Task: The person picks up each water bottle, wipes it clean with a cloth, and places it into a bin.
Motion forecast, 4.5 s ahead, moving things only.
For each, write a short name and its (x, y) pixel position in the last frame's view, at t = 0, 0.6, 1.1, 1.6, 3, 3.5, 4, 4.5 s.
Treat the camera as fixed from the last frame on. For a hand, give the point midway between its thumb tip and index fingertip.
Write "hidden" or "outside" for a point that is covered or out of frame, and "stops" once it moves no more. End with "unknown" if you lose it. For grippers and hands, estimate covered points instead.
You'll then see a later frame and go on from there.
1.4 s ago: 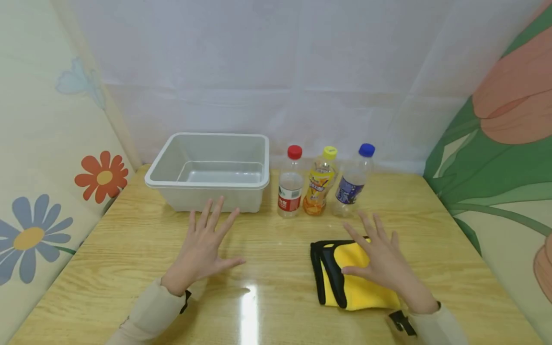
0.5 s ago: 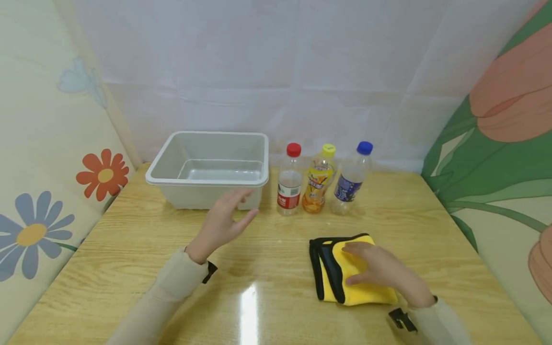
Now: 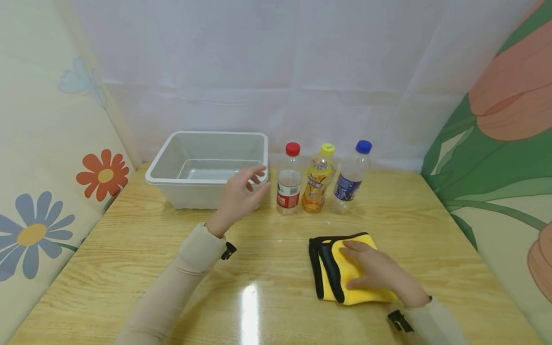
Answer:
clear water bottle with red cap: (289, 184) (289, 184) (289, 184) (289, 183) (277, 210) (271, 223) (267, 226) (272, 228)
left hand: (272, 177) (289, 158) (296, 156) (298, 159) (287, 189) (280, 201) (274, 206) (271, 211)

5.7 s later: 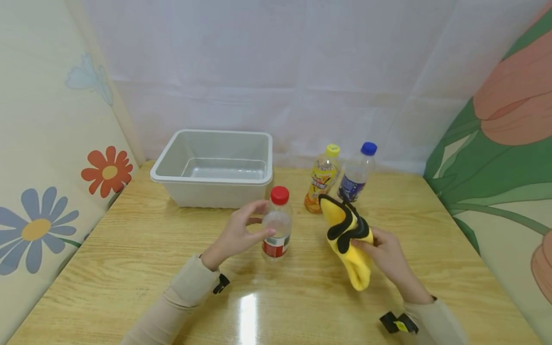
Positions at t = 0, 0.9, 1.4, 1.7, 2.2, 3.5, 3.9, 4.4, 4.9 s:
yellow cloth with black trim: (348, 240) (331, 224) (317, 227) (314, 228) (312, 232) (310, 244) (309, 249) (308, 255) (309, 257)
right hand: (358, 239) (341, 224) (326, 223) (322, 221) (317, 223) (311, 235) (309, 240) (308, 246) (307, 245)

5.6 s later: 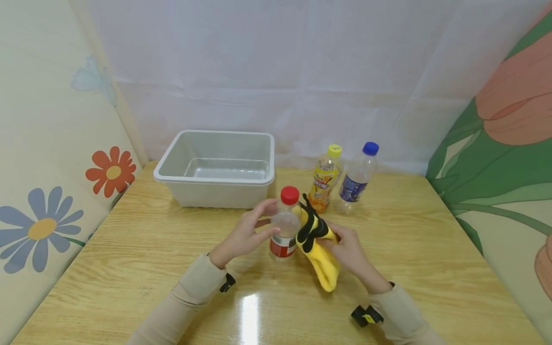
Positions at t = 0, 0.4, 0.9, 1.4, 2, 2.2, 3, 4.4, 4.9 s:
yellow cloth with black trim: (317, 243) (319, 239) (320, 235) (321, 233) (322, 229) (322, 230) (321, 232) (314, 245) (312, 253)
right hand: (322, 233) (326, 231) (326, 229) (328, 222) (328, 217) (328, 216) (322, 214) (314, 232) (311, 238)

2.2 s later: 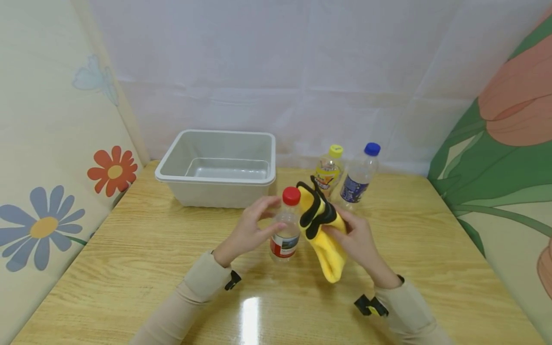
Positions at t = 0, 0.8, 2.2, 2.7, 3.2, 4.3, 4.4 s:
yellow cloth with black trim: (323, 230) (322, 232) (315, 245) (312, 254) (309, 260) (315, 247) (316, 245)
right hand: (329, 217) (323, 215) (315, 233) (312, 238) (309, 242) (319, 236) (320, 234)

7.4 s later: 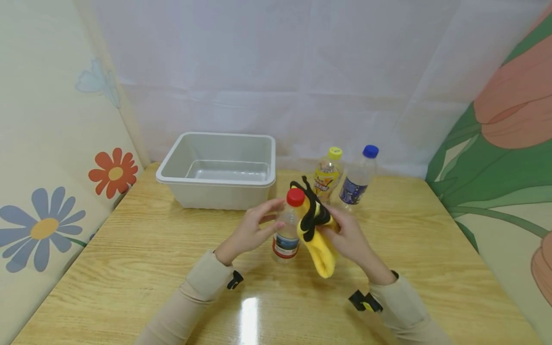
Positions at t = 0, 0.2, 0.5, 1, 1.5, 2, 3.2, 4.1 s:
yellow cloth with black trim: (316, 228) (316, 231) (315, 235) (315, 243) (315, 252) (315, 259) (320, 247) (324, 236)
right hand: (321, 217) (320, 219) (319, 221) (317, 227) (314, 236) (312, 242) (323, 233) (329, 226)

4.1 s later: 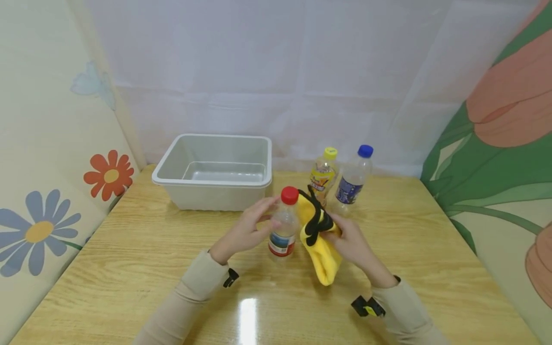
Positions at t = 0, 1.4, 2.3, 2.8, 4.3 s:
yellow cloth with black trim: (320, 236) (319, 221) (313, 231) (314, 241) (316, 256)
right hand: (325, 225) (325, 210) (313, 216) (312, 226) (314, 238)

